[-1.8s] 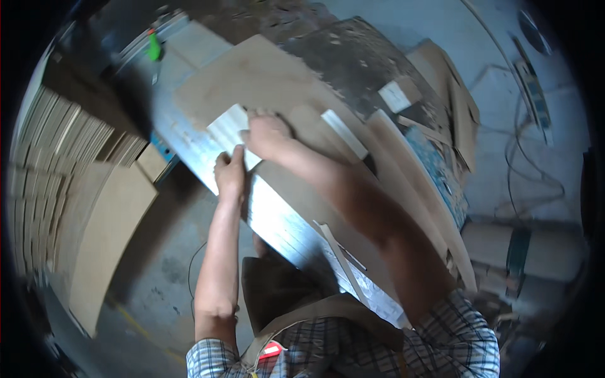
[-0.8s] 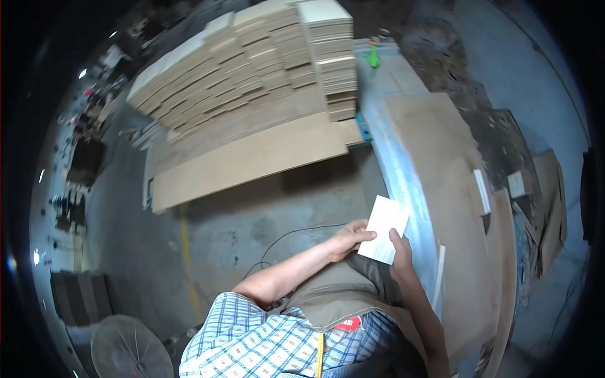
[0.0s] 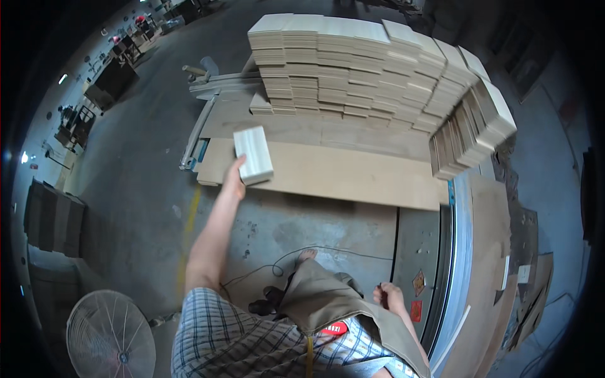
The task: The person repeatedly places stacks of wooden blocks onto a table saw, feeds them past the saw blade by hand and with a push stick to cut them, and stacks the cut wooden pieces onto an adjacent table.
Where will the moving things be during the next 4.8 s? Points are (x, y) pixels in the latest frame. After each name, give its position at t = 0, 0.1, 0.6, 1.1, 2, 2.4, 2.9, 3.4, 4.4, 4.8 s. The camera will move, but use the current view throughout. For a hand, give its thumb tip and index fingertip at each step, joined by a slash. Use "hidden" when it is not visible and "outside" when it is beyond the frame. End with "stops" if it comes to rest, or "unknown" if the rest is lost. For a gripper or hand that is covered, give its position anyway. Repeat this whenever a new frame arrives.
stack of pale wooden boards: (253, 154) (239, 131) (258, 95) (256, 105) hidden hidden hidden hidden hidden hidden
narrow wooden offcut block: (504, 274) (504, 274) (504, 274) (504, 274) (504, 274) (504, 274) (498, 302) hidden hidden hidden
thin wooden push stick: (452, 340) (452, 340) (452, 340) (452, 340) (455, 316) (473, 272) (462, 303) (454, 331) (461, 287) (445, 327)
left hand: (243, 155)/(247, 154) (229, 131)/(235, 131) (250, 88)/(255, 93) (250, 104)/(251, 105) (373, 262)/(375, 257) (404, 263)/(406, 259) (416, 252)/(417, 251) (427, 263)/(429, 263) (460, 309)/(463, 310) (459, 346)/(461, 347)
right hand: (384, 285)/(379, 285) (372, 282)/(368, 284) (369, 275)/(366, 274) (368, 278)/(363, 284) (437, 335)/(438, 335) (466, 279)/(466, 276) (453, 306)/(456, 307) (438, 342)/(446, 342) (446, 301)/(447, 301) (447, 321)/(450, 316)

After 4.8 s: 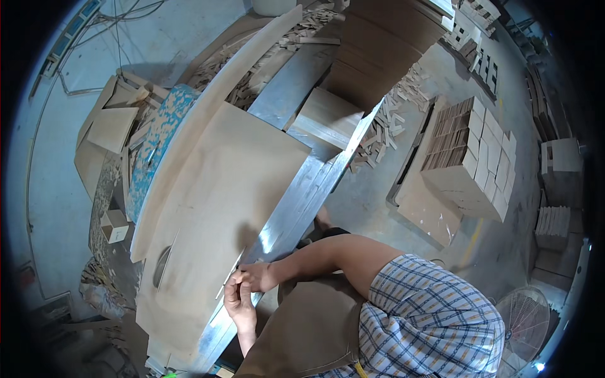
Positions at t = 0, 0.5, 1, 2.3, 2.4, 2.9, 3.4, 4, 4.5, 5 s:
stack of pale wooden boards: (328, 119) (328, 119) (324, 122) (244, 181) (229, 187) (224, 199) (223, 198) (219, 199) (217, 230) (178, 221)
left hand: (245, 282)/(240, 271) (286, 160)/(266, 141) (315, 124)/(301, 122) (246, 194)/(224, 191) (237, 203)/(214, 199) (234, 214)/(210, 214) (233, 211)/(208, 213) (230, 212)/(206, 215) (203, 241)/(208, 232) (184, 232)/(204, 225)
right hand: (248, 290)/(241, 288) (331, 170)/(332, 169) (333, 136)/(340, 142) (257, 177)/(249, 155) (245, 186)/(235, 159) (243, 194)/(232, 161) (245, 192)/(232, 161) (238, 191)/(225, 161) (225, 218)/(227, 205) (181, 214)/(188, 208)

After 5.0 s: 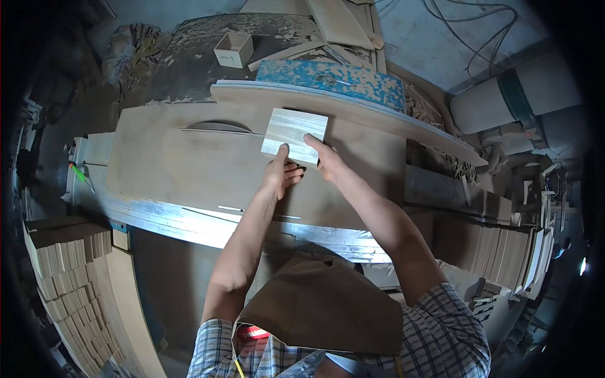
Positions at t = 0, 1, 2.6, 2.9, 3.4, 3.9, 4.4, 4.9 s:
stack of pale wooden boards: (295, 135) (295, 125) (272, 124) (261, 124) (248, 121) (236, 121) (216, 119) (172, 108)
left hand: (284, 144)/(292, 159) (287, 135)/(291, 146) (283, 141)/(257, 140) (274, 141)/(249, 143) (261, 136)/(240, 138) (249, 137)/(229, 140) (223, 142)/(209, 144) (193, 197)/(180, 194)
right hand: (306, 137)/(305, 138) (308, 129)/(317, 137) (297, 116)/(280, 109) (287, 115)/(270, 109) (272, 112)/(255, 106) (261, 111)/(243, 106) (241, 108)/(223, 105) (189, 99)/(177, 100)

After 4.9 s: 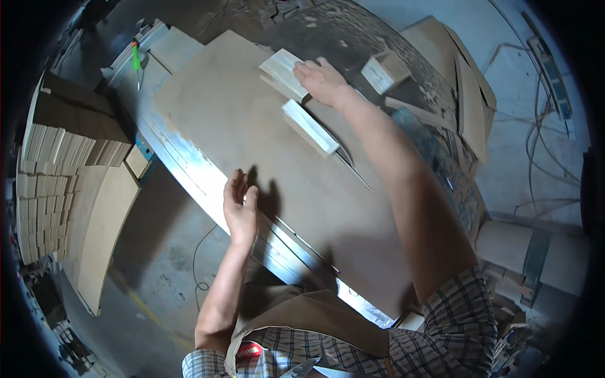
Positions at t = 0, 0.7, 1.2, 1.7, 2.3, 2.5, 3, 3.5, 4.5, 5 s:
thin wooden push stick: (279, 244) (279, 244) (279, 244) (279, 244) (279, 244) (279, 244) hidden hidden hidden (311, 262)
stack of pale wooden boards: (286, 75) (201, 129) (215, 141) (191, 218) (159, 295) (123, 295) (62, 277) (56, 242) hidden hidden
left hand: (253, 187)/(238, 172) (203, 146)/(200, 151) (214, 147)/(215, 156) (181, 230)/(185, 223) (148, 302)/(154, 290) (118, 303)/(122, 294) (58, 283)/(62, 274) (49, 245)/(54, 239) (103, 273)/(106, 272) (165, 281)/(168, 275)
right hand: (310, 81)/(296, 71) (221, 136)/(215, 123) (216, 134)/(228, 134) (190, 215)/(199, 208) (167, 292)/(171, 284) (180, 290)/(181, 288) (169, 292)/(172, 293) (167, 289)/(170, 288) (229, 280)/(236, 276) (305, 268)/(315, 259)

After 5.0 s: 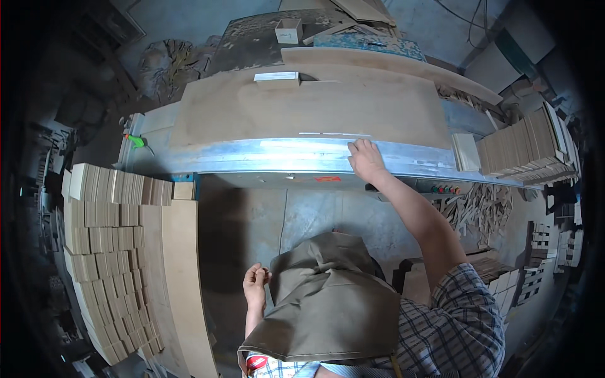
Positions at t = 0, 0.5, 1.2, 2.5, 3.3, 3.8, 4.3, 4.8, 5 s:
thin wooden push stick: (348, 145) (285, 134) (322, 122) (293, 145) stops
narrow wooden offcut block: (277, 79) (277, 79) (328, 74) hidden hidden hidden hidden hidden hidden
stack of pale wooden boards: (465, 151) (465, 151) (465, 151) (465, 151) (463, 153) (473, 148) (521, 137) (559, 133) (558, 134)
left hand: (260, 269)/(260, 265) (262, 227)/(262, 223) (256, 209)/(258, 205) (334, 171)/(339, 164) (456, 148)/(450, 138) (459, 137)/(457, 130) (505, 125)/(504, 111) (555, 117)/(546, 113) (556, 118)/(544, 116)
right hand: (351, 159)/(351, 148) (303, 155)/(309, 156) (339, 156)/(339, 163) (402, 158)/(409, 159) (454, 169)/(454, 176) (468, 168)/(461, 170) (515, 163)/(515, 163) (562, 143)/(558, 149) (564, 143)/(555, 155)

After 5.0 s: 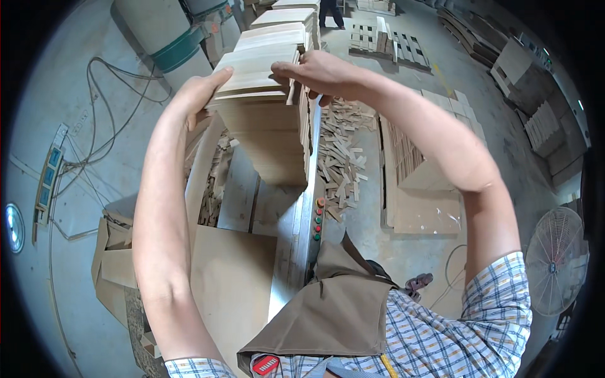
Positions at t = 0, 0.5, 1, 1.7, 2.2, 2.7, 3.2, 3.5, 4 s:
stack of pale wooden boards: (256, 74) (255, 73) (252, 73) (245, 287) (225, 294) (229, 295) (226, 296) stops
left hand: (230, 69)/(229, 88) (236, 69)/(233, 89) (224, 69)/(224, 84) (246, 290)/(237, 288) (243, 299)/(220, 308) (246, 301)/(223, 309) (245, 301)/(226, 308) (243, 302)/(225, 309) (244, 307)/(224, 314)
right hand: (272, 68)/(291, 86) (270, 71)/(287, 82) (264, 62)/(280, 73) (247, 272)/(240, 260) (243, 282)/(221, 261) (244, 283)/(223, 263) stops

